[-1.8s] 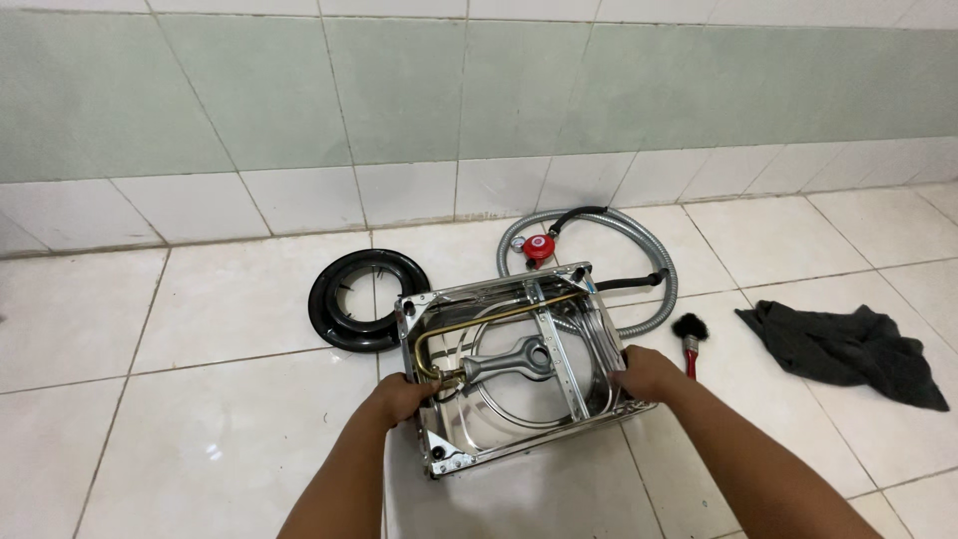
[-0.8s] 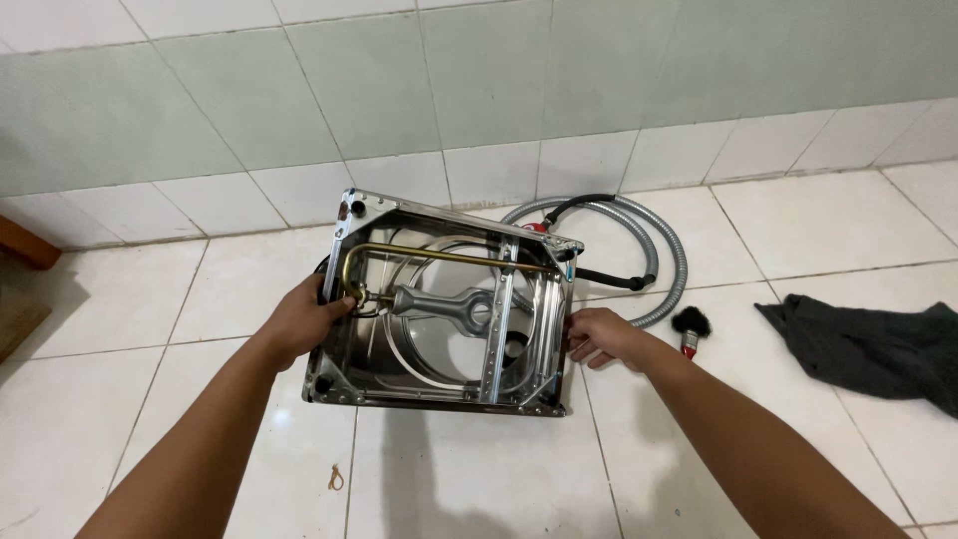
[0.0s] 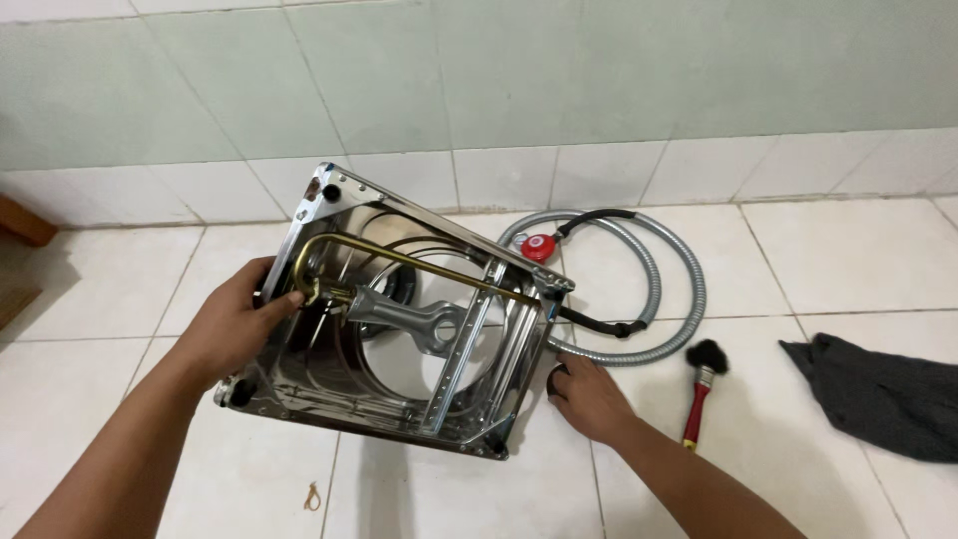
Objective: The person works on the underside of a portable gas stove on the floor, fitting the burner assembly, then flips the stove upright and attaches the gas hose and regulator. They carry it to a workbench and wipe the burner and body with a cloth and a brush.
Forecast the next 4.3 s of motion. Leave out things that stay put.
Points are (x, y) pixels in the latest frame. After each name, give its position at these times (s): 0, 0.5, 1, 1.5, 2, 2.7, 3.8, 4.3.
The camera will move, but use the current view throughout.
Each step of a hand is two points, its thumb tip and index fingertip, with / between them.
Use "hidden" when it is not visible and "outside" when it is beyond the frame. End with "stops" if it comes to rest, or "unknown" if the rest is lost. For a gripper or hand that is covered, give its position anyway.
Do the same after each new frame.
stainless steel portable gas stove: (401, 317) (480, 303) (466, 333) (461, 431) (459, 421) (486, 445) (441, 459) (441, 459)
small round black burner cap: (557, 383) (671, 377) (636, 353) (648, 431) (615, 449) (649, 436) (447, 427) (445, 423)
left hand: (298, 294)/(285, 265) (380, 279)/(366, 234) (337, 383)/(335, 306) (338, 498)/(339, 422) (330, 498)/(331, 437) outside/(369, 498) (394, 454)/(359, 385) (397, 445)/(363, 377)
right hand: (553, 399)/(557, 386) (658, 358)/(657, 377) (635, 325)/(605, 329) (624, 376)/(619, 410) (602, 410)/(600, 436) (633, 397)/(627, 420) (470, 439)/(457, 421) (453, 442)/(450, 388)

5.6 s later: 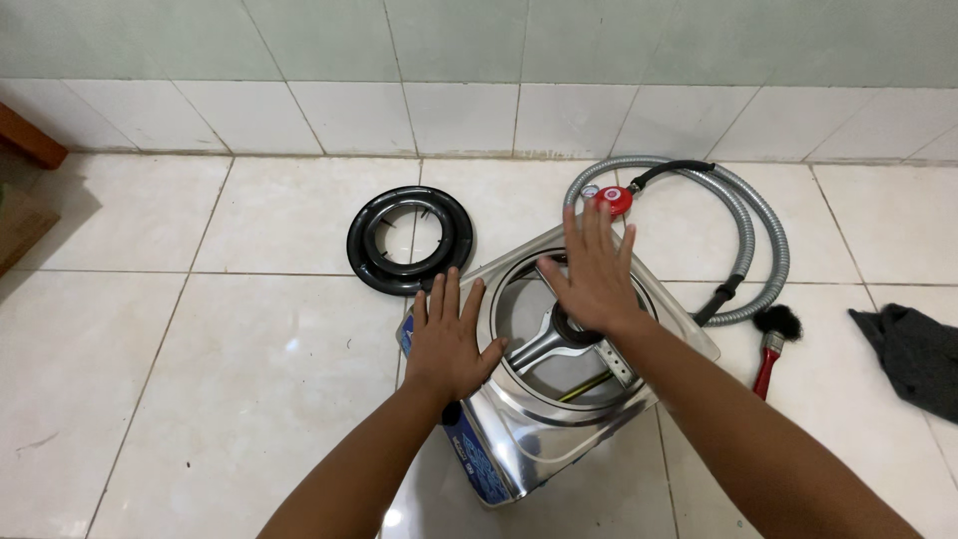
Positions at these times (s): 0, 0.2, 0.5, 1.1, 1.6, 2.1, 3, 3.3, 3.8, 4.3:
black pan support ring: (410, 240) (410, 240) (410, 240) (404, 240) (400, 246) (395, 154) (561, 299) (565, 304) (560, 309) (552, 306)
left hand: (504, 340)/(475, 279) (505, 337)/(476, 276) (503, 334)/(474, 274) (433, 278)/(417, 254) (422, 305)/(405, 274) (441, 227)/(406, 186) (504, 266)/(483, 272) (523, 293)/(495, 278) (505, 301)/(478, 269) (497, 306)/(476, 295)
right hand: (541, 267)/(570, 213) (532, 284)/(555, 232) (531, 267)/(562, 214) (524, 296)/(545, 244) (526, 293)/(546, 240) (551, 263)/(578, 228) (636, 265)/(633, 271) (633, 278)/(632, 278) (626, 288)/(640, 271) (611, 290)/(631, 265)

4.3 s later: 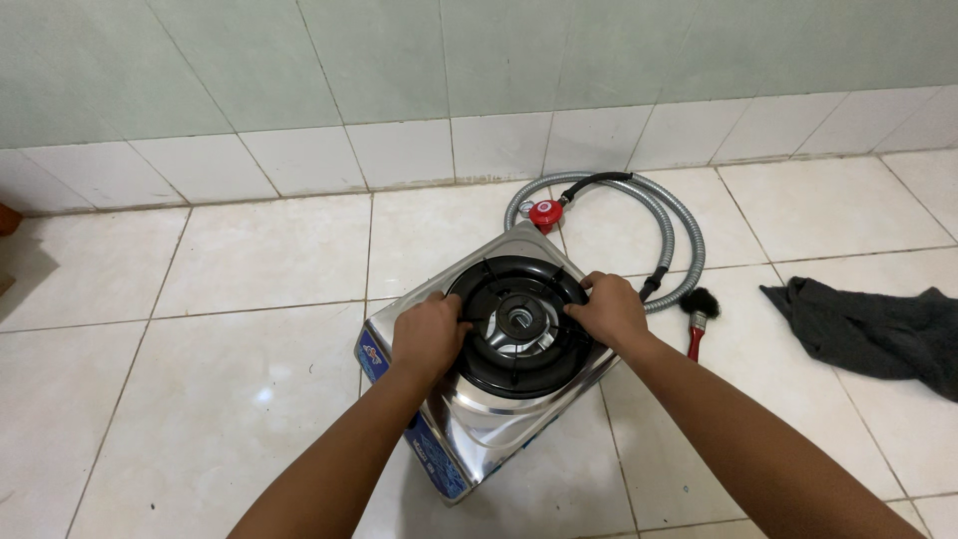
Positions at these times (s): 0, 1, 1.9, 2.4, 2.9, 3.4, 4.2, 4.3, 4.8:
black pan support ring: (518, 326) (517, 300) stops
dark grey cloth: (868, 331) (868, 331) (907, 366) (730, 237) (594, 214) (566, 209) (617, 248) (630, 256) (639, 264)
left hand: (469, 328)/(451, 320) (503, 344)/(477, 293) (658, 340)/(631, 285) (531, 306)/(503, 235) (525, 304)/(489, 235) (519, 306)/(486, 239) (530, 309)/(501, 238) (531, 309)/(501, 239) (489, 312)/(453, 243)
right hand: (569, 310)/(585, 288) (609, 303)/(617, 292) (798, 347)/(811, 349) (778, 177)/(790, 170) (508, 217)/(501, 206) (510, 217)/(503, 209) (607, 290)/(603, 278) (609, 293)/(609, 281) (672, 288)/(678, 267)

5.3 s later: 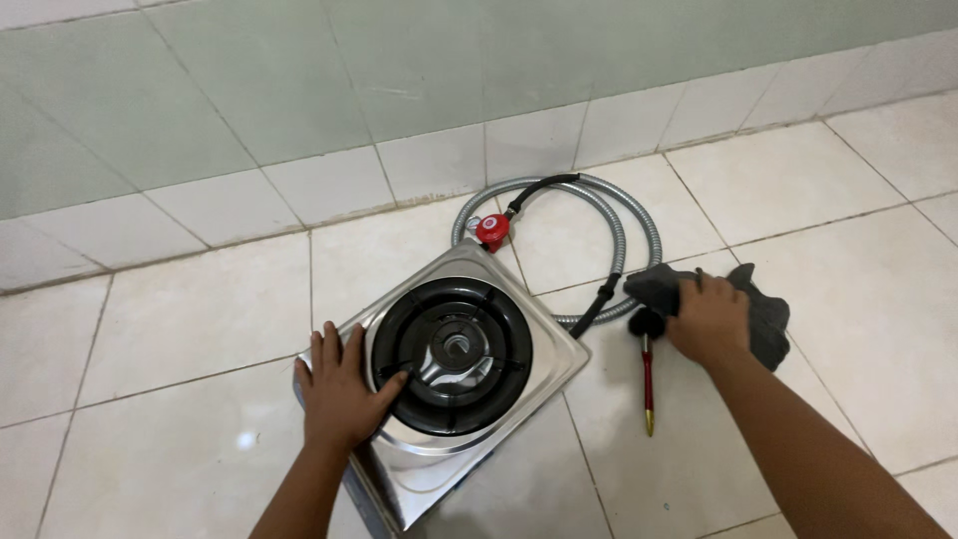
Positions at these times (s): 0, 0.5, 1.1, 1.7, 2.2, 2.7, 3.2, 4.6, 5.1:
stainless steel portable gas stove: (442, 385) (431, 378) (392, 362) (406, 364) (393, 343) stops
gas hose with red regulator: (558, 247) (558, 247) (574, 267) (601, 286) (678, 314) (637, 310) (567, 335) (612, 284) (611, 278)
dark grey cloth: (726, 307) (767, 350) stops
left hand: (404, 376)/(354, 325) (393, 363)/(362, 305) (357, 332)/(340, 268) (456, 437)/(418, 377) (455, 455)/(421, 384) (444, 462)/(406, 387) (442, 466)/(402, 385) (572, 356)/(548, 290) (553, 360)/(533, 314)
right hand: (673, 322)/(688, 284) (576, 305)/(579, 268) (522, 269)/(536, 263) (589, 250)/(594, 236) (892, 251)/(908, 218) (670, 294)/(646, 272) (600, 365)/(569, 354) (560, 289)/(557, 277) (590, 370)/(608, 359)

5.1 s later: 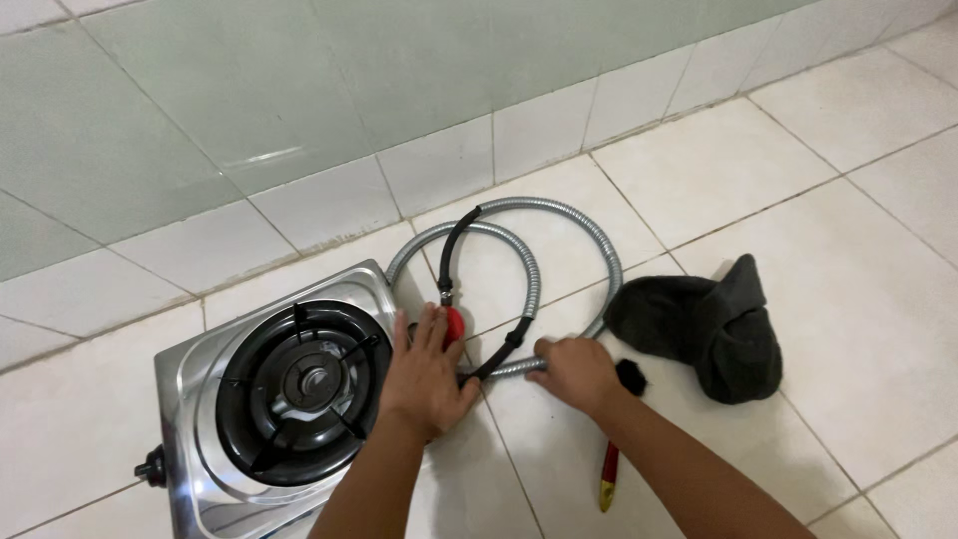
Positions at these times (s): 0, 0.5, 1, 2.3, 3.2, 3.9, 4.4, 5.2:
gas hose with red regulator: (512, 284) (516, 261) (512, 253) (519, 261) (480, 277) (451, 287) (448, 302) (455, 311)
left hand: (476, 382)/(453, 335) (489, 373)/(467, 333) (487, 360)/(472, 341) (501, 343)/(473, 296) (489, 351)/(459, 288) (380, 384)/(350, 316) (386, 395)/(341, 334) (392, 391)/(342, 336)
right hand: (528, 379)/(546, 362) (545, 336)/(556, 313) (507, 356)/(516, 365) (479, 298)/(474, 290) (468, 314)/(452, 298) (504, 313)/(527, 307) (536, 307)/(559, 277) (552, 288)/(561, 283)

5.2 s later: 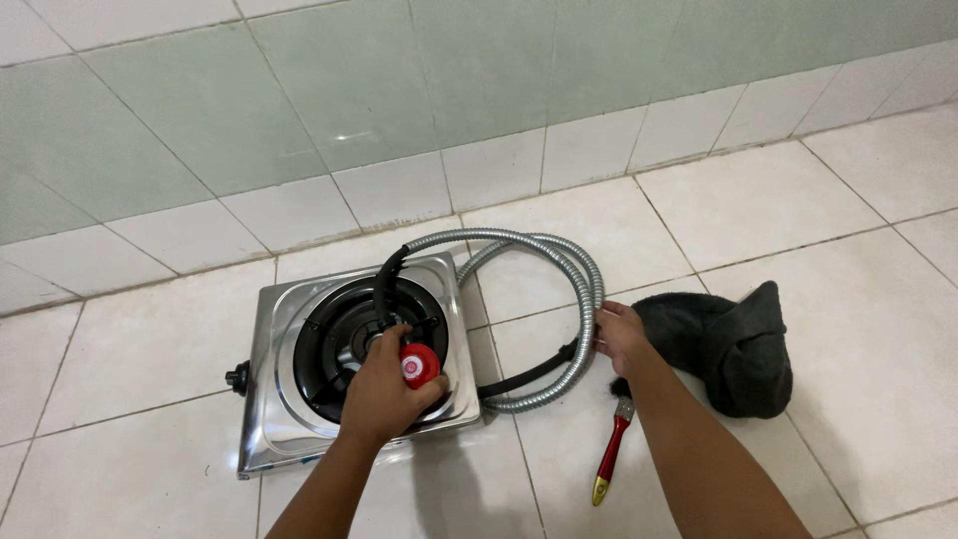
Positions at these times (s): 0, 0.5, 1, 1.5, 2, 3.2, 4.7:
gas hose with red regulator: (501, 317) (510, 322) (532, 318) (536, 313) (534, 316) (497, 304) (553, 335)
left hand: (444, 380)/(402, 327) (447, 375)/(401, 329) (521, 348)/(463, 319) (572, 332)/(507, 317) (553, 359)/(511, 327) (428, 261)/(418, 263) (529, 362)/(510, 361)
right hand: (592, 308)/(600, 304) (615, 278)/(613, 283) (621, 256)/(617, 268) (617, 257)/(611, 273) (620, 272)/(609, 284) (553, 417)/(558, 402) (601, 311)/(604, 288)

